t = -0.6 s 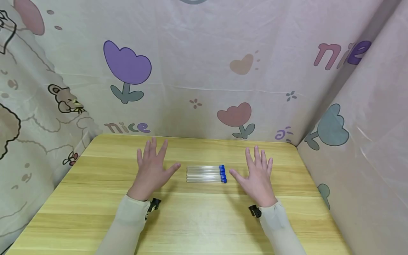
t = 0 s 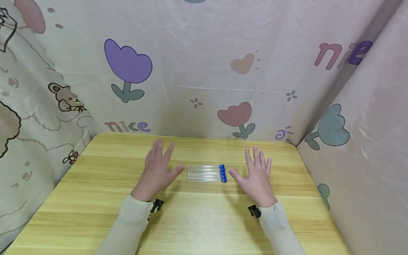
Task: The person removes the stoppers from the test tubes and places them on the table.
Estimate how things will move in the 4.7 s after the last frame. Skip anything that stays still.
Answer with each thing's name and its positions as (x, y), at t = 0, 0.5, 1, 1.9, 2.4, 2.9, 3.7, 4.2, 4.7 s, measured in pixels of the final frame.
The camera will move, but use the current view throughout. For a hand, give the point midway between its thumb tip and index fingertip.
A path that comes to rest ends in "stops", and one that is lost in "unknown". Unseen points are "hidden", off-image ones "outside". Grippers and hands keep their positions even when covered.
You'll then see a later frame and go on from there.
clear test tube: (205, 180) (205, 180) (205, 180) (205, 182) (206, 181) (208, 165) (206, 165) stops
blue stopper: (224, 180) (224, 180) (224, 180) (224, 181) (225, 180) (231, 160) (234, 168) (231, 164) (233, 163)
left hand: (173, 157) (181, 179) (183, 183) (184, 186) (185, 186) (185, 172) (177, 165) stops
right hand: (235, 161) (233, 164) (233, 166) (232, 169) (230, 169) (229, 158) (230, 170) (226, 166) (228, 165)

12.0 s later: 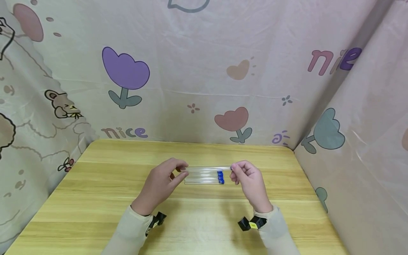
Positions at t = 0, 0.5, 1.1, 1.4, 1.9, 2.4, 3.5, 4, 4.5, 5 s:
clear test tube: (208, 169) (208, 169) (207, 168) (207, 168) (207, 168) (207, 168) (207, 167) (207, 167) (206, 171) (205, 179)
left hand: (183, 173) (184, 173) (183, 171) (182, 172) (182, 172) (181, 172) (181, 171) (180, 170) (181, 172) (184, 181)
right hand: (228, 168) (228, 168) (228, 167) (228, 167) (228, 167) (227, 168) (230, 167) (232, 166) stops

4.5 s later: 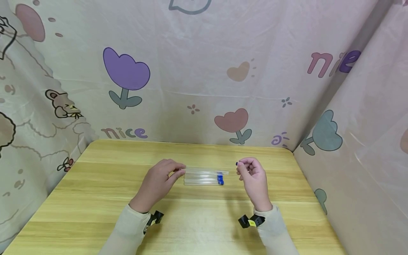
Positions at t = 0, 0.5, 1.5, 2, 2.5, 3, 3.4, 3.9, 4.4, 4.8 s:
clear test tube: (206, 171) (204, 180) (202, 189) (202, 192) (203, 187) stops
blue stopper: (237, 164) (234, 165) (231, 168) (227, 172) (224, 175) (223, 175) (224, 174) (230, 178) (237, 185) (238, 187)
left hand: (180, 173) (183, 182) (182, 188) (181, 194) (181, 191) (177, 187) (175, 175) (177, 179) stops
right hand: (236, 164) (233, 165) (229, 168) (223, 172) (221, 175) (220, 176) (220, 176) (225, 183) (233, 188) (234, 191)

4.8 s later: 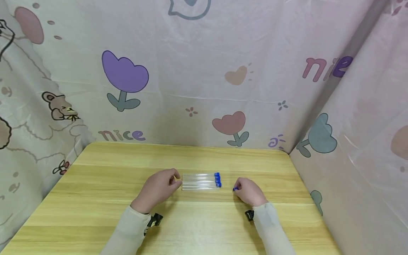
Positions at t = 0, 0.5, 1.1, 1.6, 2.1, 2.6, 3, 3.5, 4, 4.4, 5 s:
clear test tube: (200, 181) (200, 181) (200, 181) (200, 181) (200, 181) (200, 181) (201, 180) (201, 181) (201, 181) (202, 168) (205, 168)
blue stopper: (218, 181) (218, 181) (218, 181) (218, 181) (218, 181) (218, 181) (219, 179) (218, 180) (219, 178) (221, 162) (229, 167)
left hand: (176, 184) (176, 184) (178, 180) (178, 178) (180, 187) (181, 187) (182, 187) (179, 188) (179, 187) (180, 177) (179, 171)
right hand: (231, 193) (231, 193) (227, 182) (224, 182) (222, 185) (219, 187) (220, 187) (220, 188) (220, 187) (222, 181) (223, 172)

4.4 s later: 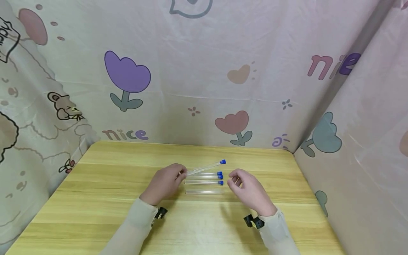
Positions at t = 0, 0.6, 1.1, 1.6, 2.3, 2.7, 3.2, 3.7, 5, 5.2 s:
blue stopper: (223, 162) (231, 167) (232, 171) (232, 171) (232, 170) (232, 171) (233, 172) stops
right hand: (224, 181) (225, 172) (230, 171) stops

